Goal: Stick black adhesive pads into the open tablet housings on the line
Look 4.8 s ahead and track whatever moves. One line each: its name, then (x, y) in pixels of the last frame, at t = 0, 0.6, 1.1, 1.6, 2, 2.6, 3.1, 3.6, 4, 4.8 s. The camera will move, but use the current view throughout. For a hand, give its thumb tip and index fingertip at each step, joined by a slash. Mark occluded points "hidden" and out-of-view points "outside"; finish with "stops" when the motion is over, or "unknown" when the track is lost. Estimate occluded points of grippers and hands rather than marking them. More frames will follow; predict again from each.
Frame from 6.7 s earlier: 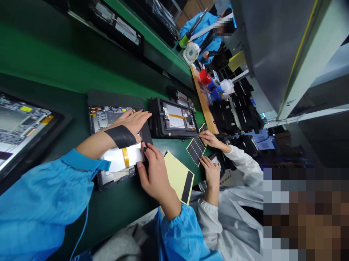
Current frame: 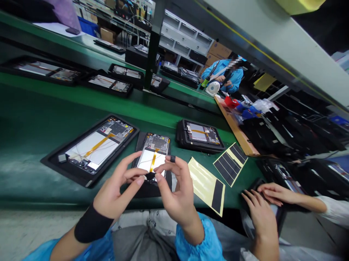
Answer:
small black tape strip: (151, 176) (152, 184) (144, 183) (155, 175) (163, 170) (165, 171) (165, 171) (166, 171) (182, 167) hidden
left hand: (142, 173)/(139, 154) (155, 167)/(160, 160) (159, 183)/(160, 183) (151, 193)/(161, 182) (155, 175)/(159, 171) (152, 167)/(132, 140) (157, 168)/(137, 143) (161, 168)/(141, 142) (149, 172)/(139, 145) (125, 173)/(110, 155)
right hand: (160, 175)/(168, 158) (159, 177)/(167, 153) (147, 185)/(149, 155) (145, 203)/(150, 155) (169, 174)/(170, 156) (171, 180)/(173, 164) (172, 180)/(175, 166) (171, 175)/(176, 164) (186, 163)/(192, 158) (137, 185)/(138, 165)

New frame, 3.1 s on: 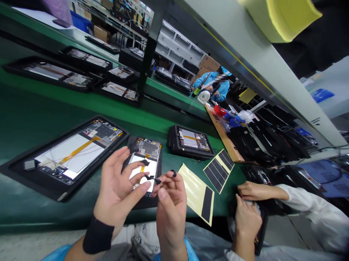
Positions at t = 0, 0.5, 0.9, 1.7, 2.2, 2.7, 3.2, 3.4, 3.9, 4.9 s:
small black tape strip: (155, 181) (156, 181) (174, 175) hidden hidden hidden hidden hidden hidden hidden
small silver wired speaker: hidden hidden hidden hidden (164, 178) (147, 187) (153, 199) (155, 195) (148, 193) (147, 190)
left hand: (147, 177)/(126, 149) (151, 177)/(131, 148) (138, 181)/(128, 151) (109, 183)/(92, 161) (136, 189)/(133, 168) (141, 184)/(144, 163) stops
right hand: (163, 190)/(167, 174) (162, 185)/(168, 172) (178, 171)/(184, 166) (122, 195)/(125, 173) (164, 188)/(163, 168) (152, 192)/(147, 174) (153, 207)/(157, 185) (156, 199)/(158, 176) (147, 195)/(154, 172) (148, 192)/(150, 177)

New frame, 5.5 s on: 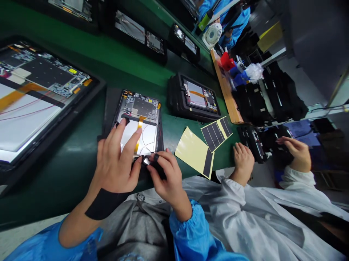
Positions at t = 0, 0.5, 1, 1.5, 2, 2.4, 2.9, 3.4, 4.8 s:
left hand: (140, 155)/(139, 128) (139, 155)/(139, 127) (134, 158)/(135, 140) (135, 165)/(129, 143) (143, 162)/(142, 139) (139, 161)/(137, 137) (138, 159)/(146, 142) (139, 161)/(143, 160) (133, 165)/(141, 162)
right hand: (152, 166)/(150, 157) (152, 166)/(146, 156) (155, 166)/(154, 155) (167, 163)/(168, 151) (169, 158)/(173, 147) (157, 156)/(164, 148) (154, 154)/(160, 149) (158, 155)/(163, 149) (155, 154)/(158, 148)

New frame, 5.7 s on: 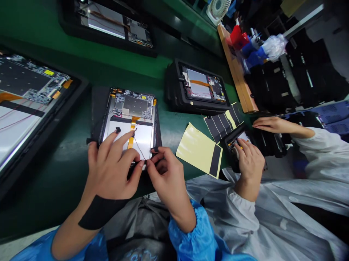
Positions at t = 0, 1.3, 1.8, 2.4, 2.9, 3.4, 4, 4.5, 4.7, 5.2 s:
left hand: (139, 159)/(136, 162) (142, 155)/(148, 131) (143, 156)/(148, 133) (143, 154)/(145, 130) (146, 152)/(150, 126) (149, 151)/(148, 125) (144, 151)/(152, 128) (140, 151)/(146, 130) (138, 152)/(143, 127) (142, 153)/(147, 141)
right hand: (149, 161)/(150, 153) (150, 177)/(148, 176) (150, 173)/(147, 172) (154, 174)/(154, 163) (151, 180)/(149, 168) (145, 184)/(139, 178) (145, 184)/(138, 179) (152, 180)/(146, 171) (152, 181)/(148, 171) (183, 161)/(172, 170)

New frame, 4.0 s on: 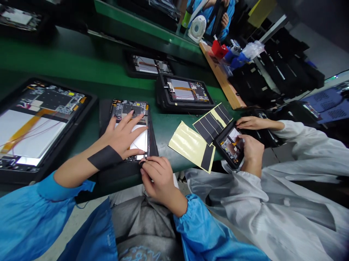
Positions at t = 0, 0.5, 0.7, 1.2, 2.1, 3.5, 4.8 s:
black rectangular adhesive pad: hidden hidden hidden hidden (153, 173) (161, 151) (153, 141)
left hand: (142, 147)/(147, 127) (138, 146)/(142, 129) (137, 147)/(140, 127) (137, 142)/(141, 135) (148, 162)/(148, 170) (129, 145)/(131, 126) (149, 130)/(150, 119)
right hand: (143, 171)/(136, 166) (148, 167)/(143, 159) (148, 167)/(144, 158) (166, 142)/(162, 153) (158, 167)/(161, 175) (169, 142)/(163, 142) (151, 149)/(155, 131)

